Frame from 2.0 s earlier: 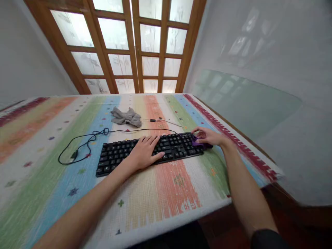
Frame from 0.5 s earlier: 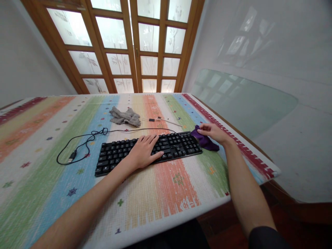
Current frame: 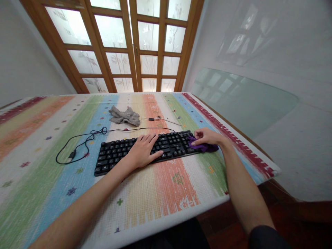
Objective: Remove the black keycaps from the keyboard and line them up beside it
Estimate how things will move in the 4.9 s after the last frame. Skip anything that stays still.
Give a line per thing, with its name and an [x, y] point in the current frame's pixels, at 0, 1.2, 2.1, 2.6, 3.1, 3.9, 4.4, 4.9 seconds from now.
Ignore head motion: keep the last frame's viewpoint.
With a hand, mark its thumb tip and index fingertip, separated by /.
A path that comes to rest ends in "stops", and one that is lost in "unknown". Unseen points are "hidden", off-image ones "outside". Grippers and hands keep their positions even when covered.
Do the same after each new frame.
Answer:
purple cloth: [201, 145] [201, 147] [196, 148] [198, 148] [196, 152] [200, 150] stops
right hand: [192, 145]/[199, 140] [189, 145]/[197, 138] [184, 146]/[191, 143] [187, 146]/[194, 143] [186, 151]/[194, 147] [196, 150]/[203, 144] [199, 150]/[203, 144] [199, 149]/[202, 146]

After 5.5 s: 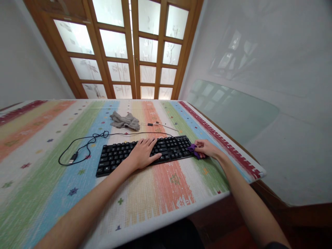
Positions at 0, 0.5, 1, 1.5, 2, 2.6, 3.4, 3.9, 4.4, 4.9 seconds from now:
purple cloth: [196, 151] [196, 152] [195, 157] [157, 163] [107, 117] [99, 116] [100, 123] stops
left hand: [161, 155]/[158, 140] [162, 157]/[157, 140] [161, 153]/[159, 140] [161, 157]/[165, 153] [99, 112]/[102, 107] [102, 121]/[103, 122] [118, 142]/[119, 138] [137, 159]/[137, 146] [124, 170]/[123, 144] [125, 168]/[124, 141]
right hand: [192, 150]/[196, 150] [195, 153]/[196, 150] [194, 157]/[197, 152] [166, 155]/[165, 154] [184, 144]/[182, 144] [185, 146]/[182, 148] [183, 145]/[179, 145] [172, 148]/[167, 140] [172, 159]/[169, 139] [173, 159]/[170, 140]

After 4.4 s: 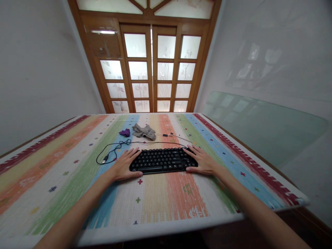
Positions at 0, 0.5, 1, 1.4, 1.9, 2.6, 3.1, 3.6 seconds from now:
black-handled wire keycap puller: [165, 135] [165, 135] [165, 135] [165, 135] [166, 136] [147, 142] [133, 141] [122, 147]
left hand: [142, 174]/[142, 151] [143, 172]/[143, 148] [125, 142]/[136, 144] [124, 143]/[136, 146] [121, 142]/[136, 146] [121, 147]/[121, 153] [117, 151]/[114, 144] [119, 144]/[116, 140]
right hand: [186, 169]/[183, 149] [188, 170]/[185, 150] [178, 143]/[177, 138] [166, 139]/[165, 135] [167, 138]/[165, 136] [150, 143]/[148, 143] [133, 143]/[131, 145] [119, 149]/[115, 143]

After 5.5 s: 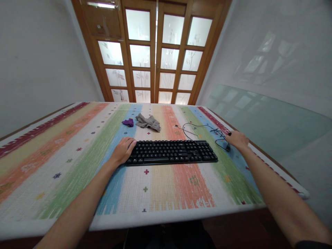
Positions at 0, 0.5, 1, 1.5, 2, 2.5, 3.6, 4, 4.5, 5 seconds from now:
black keyboard USB cable: [218, 135] [218, 134] [218, 134] [218, 134] [218, 134] [218, 134] [219, 135] [230, 146] [224, 149] [225, 146]
black-handled wire keycap puller: [229, 134] [197, 131] [183, 127] [172, 126] [170, 126] [150, 133] [224, 136] [235, 144] [220, 139] [199, 140]
small thin white brush: [186, 131] [186, 131] [176, 127] [165, 126] stops
left hand: [136, 142]/[137, 144] [135, 142]/[137, 144] [135, 141]/[138, 145] [134, 140]/[137, 144] [133, 140]/[137, 144] [129, 136]/[135, 140] [132, 139]/[137, 143] stops
right hand: [226, 136]/[227, 136] [195, 135]/[194, 135] [181, 129]/[182, 130] [171, 129]/[172, 129] [167, 127]/[169, 128] [150, 135]/[148, 138] [219, 138]/[223, 137] [229, 146]/[233, 151] [214, 138]/[214, 142] [194, 140]/[195, 141]

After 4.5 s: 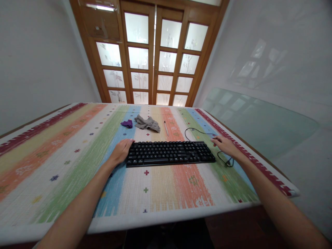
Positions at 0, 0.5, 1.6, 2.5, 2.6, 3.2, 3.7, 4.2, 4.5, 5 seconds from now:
black-handled wire keycap puller: [217, 140] [197, 141] [175, 133] [164, 127] [164, 128] [153, 130] [153, 129] [142, 142] [140, 139] [137, 140]
small thin white brush: [167, 128] [167, 128] [167, 128] [160, 126] [159, 126] [156, 123] [160, 125] stops
left hand: [132, 140]/[136, 144] [132, 140]/[136, 144] [133, 143]/[131, 147] [134, 144]/[133, 148] [134, 144]/[133, 148] [134, 144]/[134, 148] [134, 143]/[133, 149] [129, 145]/[133, 140] [131, 147]/[135, 143] [134, 146]/[136, 143]
right hand: [211, 140]/[211, 143] [192, 141]/[193, 142] [173, 135]/[173, 136] [163, 130]/[163, 129] [162, 130]/[162, 127] [154, 131]/[153, 132] [151, 130]/[150, 131] [144, 143]/[144, 145] [142, 141]/[142, 142] [139, 140]/[138, 142]

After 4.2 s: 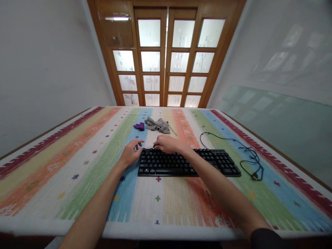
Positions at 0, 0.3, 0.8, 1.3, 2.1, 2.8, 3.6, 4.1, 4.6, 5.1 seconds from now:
black-handled wire keycap puller: [154, 146] [152, 143] [149, 144] [148, 142] [145, 139] [145, 136] [148, 135] [146, 131] [147, 131] [148, 132]
right hand: [156, 147]/[156, 149] [154, 145]/[154, 146] [151, 144]/[150, 145] [148, 143]/[146, 142] [144, 141]/[142, 139] [141, 138]/[143, 140] [144, 134]/[146, 139] [144, 131]/[144, 133] [147, 129]/[147, 130] [146, 132]/[147, 134]

